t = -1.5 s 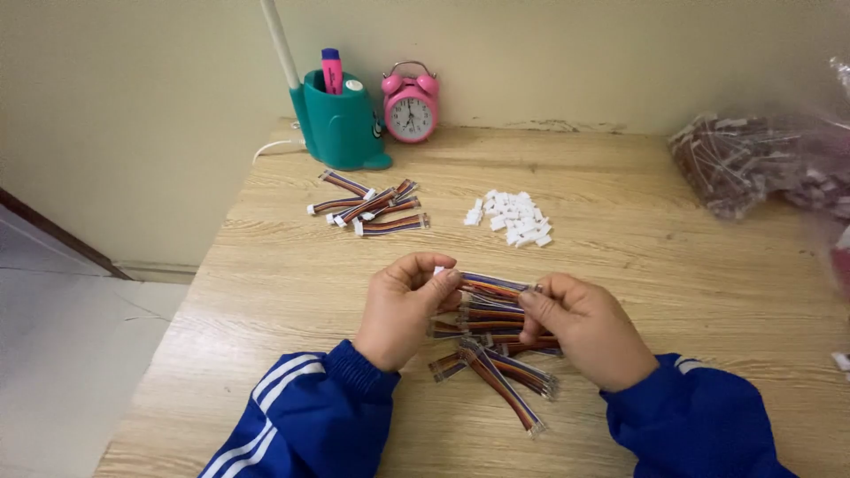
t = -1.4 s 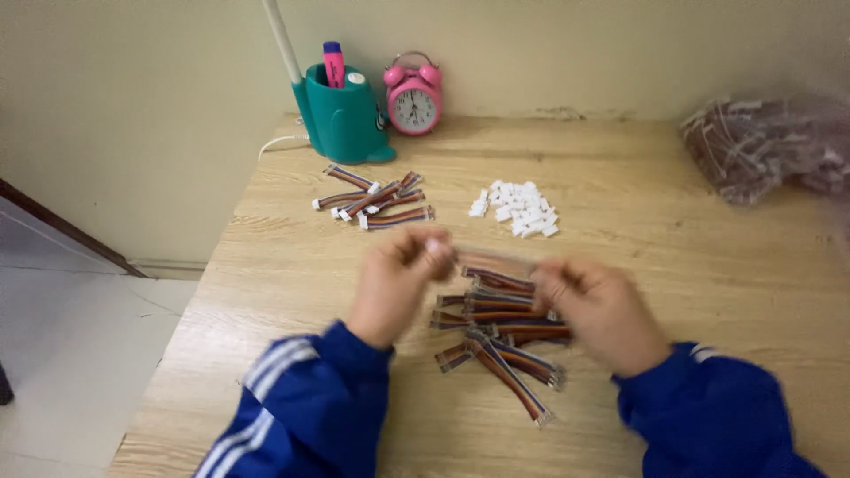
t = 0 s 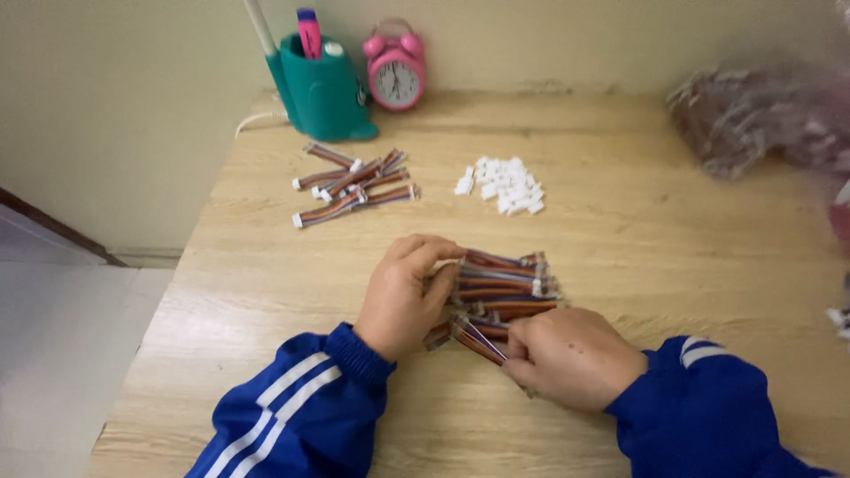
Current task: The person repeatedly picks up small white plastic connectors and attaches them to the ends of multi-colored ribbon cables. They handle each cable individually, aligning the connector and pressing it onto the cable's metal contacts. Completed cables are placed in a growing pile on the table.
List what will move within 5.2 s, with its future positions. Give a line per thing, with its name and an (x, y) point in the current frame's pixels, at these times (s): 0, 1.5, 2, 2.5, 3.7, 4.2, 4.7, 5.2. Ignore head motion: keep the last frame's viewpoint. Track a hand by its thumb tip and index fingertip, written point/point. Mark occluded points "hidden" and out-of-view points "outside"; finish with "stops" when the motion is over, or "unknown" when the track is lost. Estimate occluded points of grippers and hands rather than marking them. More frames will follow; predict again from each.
multi-colored ribbon cable: (489, 347) (547, 278) (548, 269) (550, 269) (568, 254) (561, 251) (587, 265) (589, 266)
left hand: (451, 266)/(462, 255) (551, 286)/(547, 287) (540, 268)/(534, 285) (538, 263)/(535, 283) (525, 254)/(522, 271) (517, 250)/(514, 268) (528, 259)/(525, 276) (525, 258)/(521, 274)
right hand: (513, 365)/(526, 369) (580, 263)/(559, 254) (569, 271)/(578, 288) (586, 257)/(611, 296) (613, 231)/(622, 262) (606, 230)/(610, 254) (550, 259)/(566, 270) (544, 270)/(552, 273)

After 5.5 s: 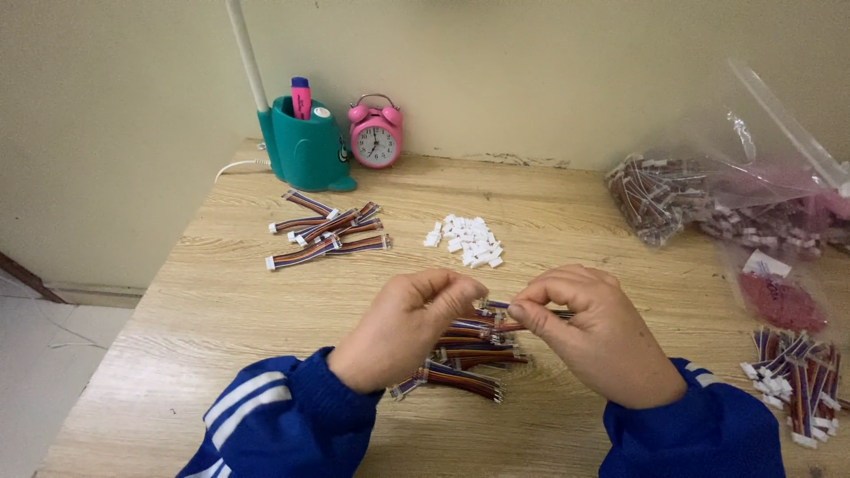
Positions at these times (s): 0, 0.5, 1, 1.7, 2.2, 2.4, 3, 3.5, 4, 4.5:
multi-colored ribbon cable: (531, 316) (533, 318) (534, 313) (584, 242) (592, 247) (564, 254) (512, 321) (508, 331) stops
left hand: (479, 289)/(472, 316) (488, 307)/(483, 315) (487, 307)/(486, 303) (484, 265)/(476, 265) (485, 262)/(478, 267) (480, 274)/(479, 273) (453, 302)/(451, 302) (448, 318)/(454, 301) (450, 323)/(457, 305) (451, 324)/(460, 307)
right hand: (508, 308)/(512, 318) (506, 310)/(510, 322) (511, 305)/(510, 315) (573, 232)/(560, 246) (576, 235)/(561, 248) (556, 245)/(552, 266) (502, 314)/(505, 331) (493, 322)/(490, 334) (493, 318)/(494, 333) (490, 324)/(496, 338)

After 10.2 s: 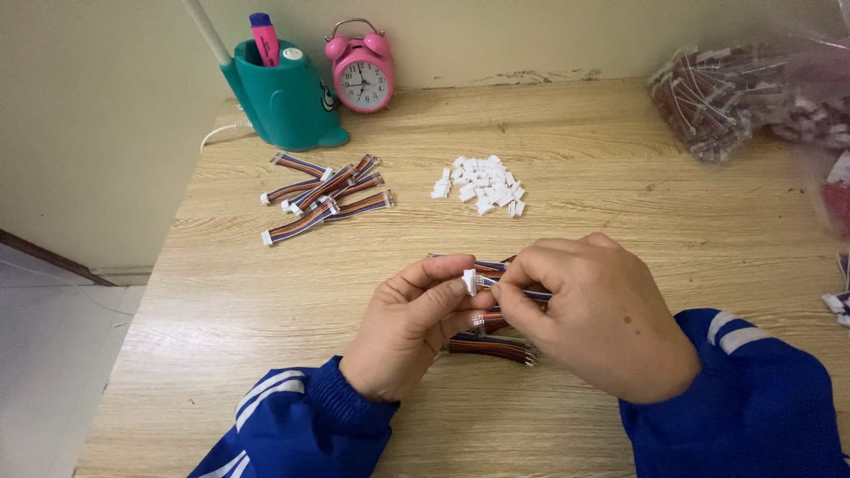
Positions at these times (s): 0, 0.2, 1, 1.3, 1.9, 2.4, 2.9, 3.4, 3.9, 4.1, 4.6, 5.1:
multi-colored ribbon cable: (526, 299) (525, 298) (525, 298) (525, 298) (524, 298) (524, 293) (523, 291) (512, 295) (515, 282) (525, 272) (522, 279) (515, 282)
left hand: (463, 286)/(470, 264) (463, 286)/(470, 265) (462, 286)/(468, 264) (464, 286)/(470, 264) (464, 286)/(472, 263) (463, 285)/(469, 263) (462, 284)/(464, 259) (469, 280)/(475, 280) (470, 274)/(475, 274) (484, 289)/(482, 288) (457, 264)/(470, 262) (471, 276)/(474, 273)
right hand: (509, 289)/(526, 306) (507, 287)/(524, 304) (507, 287)/(523, 304) (506, 279)/(522, 300) (509, 282)/(524, 305) (503, 281)/(511, 297) (500, 283)/(506, 298) (490, 283)/(490, 296) (496, 262)/(496, 276) (505, 251)/(506, 264) (498, 262)/(499, 275) (491, 275)/(491, 281)

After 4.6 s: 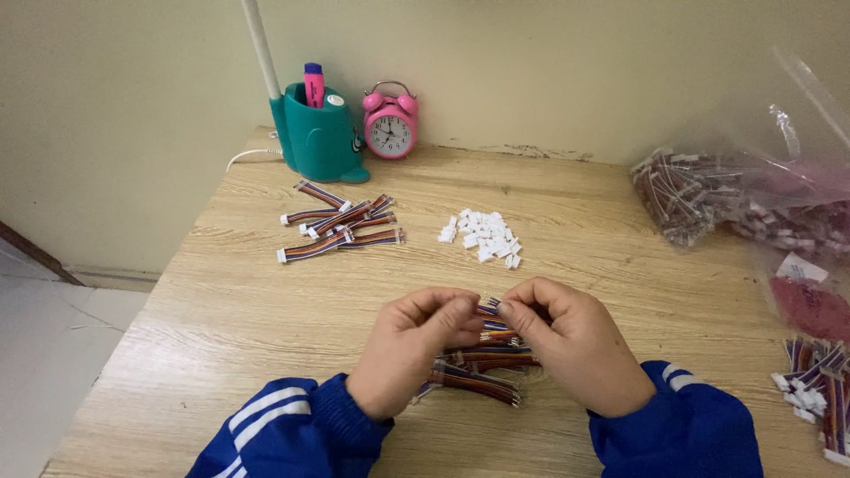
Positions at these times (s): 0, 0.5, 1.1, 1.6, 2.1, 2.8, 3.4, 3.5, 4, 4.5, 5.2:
small white plastic connector: hidden hidden hidden hidden (460, 297) (472, 311) (475, 313) (475, 314) (475, 318) (475, 312) (479, 319)
left hand: (468, 304)/(478, 304) (478, 316)/(480, 314) (474, 312)/(478, 316) (471, 308)/(474, 313) (455, 297)/(462, 287) (465, 316)/(476, 293) (471, 317)/(479, 298) (472, 318)/(479, 300) (476, 324)/(482, 312) (469, 318)/(475, 300) (473, 322)/(480, 309)
right hand: (504, 307)/(503, 319) (496, 317)/(494, 324) (493, 321)/(491, 330) (491, 317)/(489, 323) (502, 308)/(502, 316) (503, 317)/(501, 330) (503, 317)/(503, 332) (501, 320)/(502, 335) (496, 320)/(504, 335) (495, 323)/(494, 336) (495, 330)/(499, 342)

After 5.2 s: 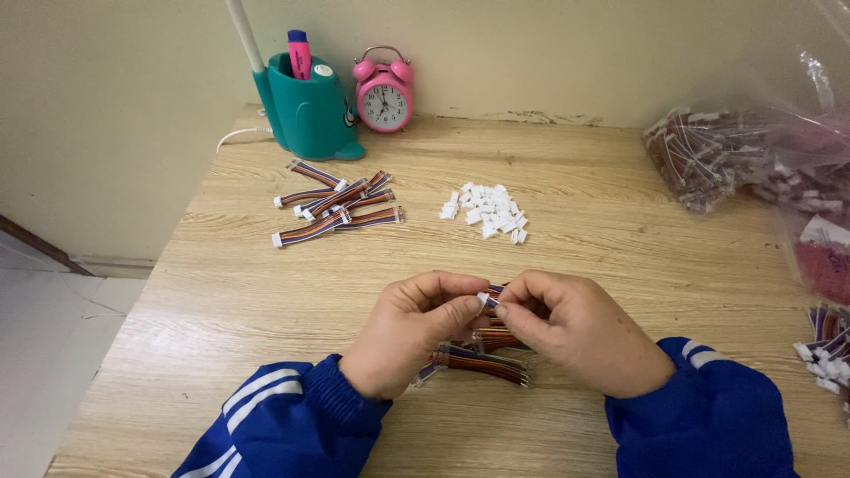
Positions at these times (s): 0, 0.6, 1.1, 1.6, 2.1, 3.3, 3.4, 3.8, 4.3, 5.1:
multi-colored ribbon cable: (523, 317) (524, 318) (522, 318) (520, 316) (501, 304) (505, 305) (505, 306) (506, 308) (507, 304) (509, 311)
small white plastic connector: (483, 300) (483, 298) (482, 296) (479, 294) (462, 289) (484, 294) stops
left hand: (477, 303)/(484, 290) (479, 304)/(486, 289) (478, 303)/(485, 287) (476, 302)/(481, 275) (460, 289)/(458, 275) (477, 299)/(478, 303) (479, 299)/(478, 308) (479, 301)/(477, 310) (480, 303)/(488, 293) (485, 304)/(487, 304)
right hand: (500, 312)/(505, 323) (499, 309)/(501, 323) (502, 316)/(512, 325) (498, 316)/(504, 324) (491, 370)/(498, 276) (497, 310)/(500, 323) (498, 311)/(503, 328) (496, 312)/(506, 329) (492, 317)/(492, 328) (495, 317)/(506, 333)

